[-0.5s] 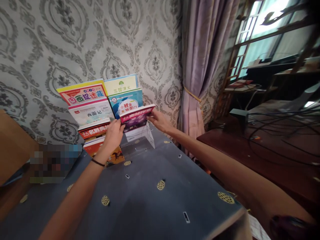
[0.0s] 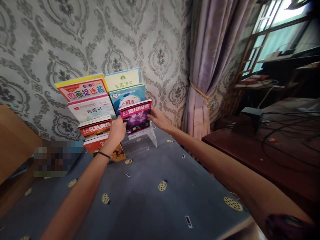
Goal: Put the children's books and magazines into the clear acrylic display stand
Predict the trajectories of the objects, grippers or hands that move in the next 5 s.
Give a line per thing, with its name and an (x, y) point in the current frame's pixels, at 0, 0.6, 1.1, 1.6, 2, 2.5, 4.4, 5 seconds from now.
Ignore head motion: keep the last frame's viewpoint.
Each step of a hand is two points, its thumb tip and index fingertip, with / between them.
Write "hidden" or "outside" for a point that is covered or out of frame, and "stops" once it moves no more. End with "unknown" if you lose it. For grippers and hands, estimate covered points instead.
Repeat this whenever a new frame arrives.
left hand: (124, 123)/(124, 120) (125, 126)/(124, 123) (125, 128)/(124, 121) (124, 127)/(123, 122) (123, 126)/(125, 125) (125, 125)/(124, 125) (127, 126)/(123, 122) (132, 127)/(136, 123)
right hand: (148, 116)/(144, 112) (149, 119)/(145, 115) (148, 117)/(146, 114) (148, 116)/(146, 116) (147, 116)/(146, 115) (147, 116)/(145, 116) (149, 123)/(144, 118) (149, 127)/(144, 121)

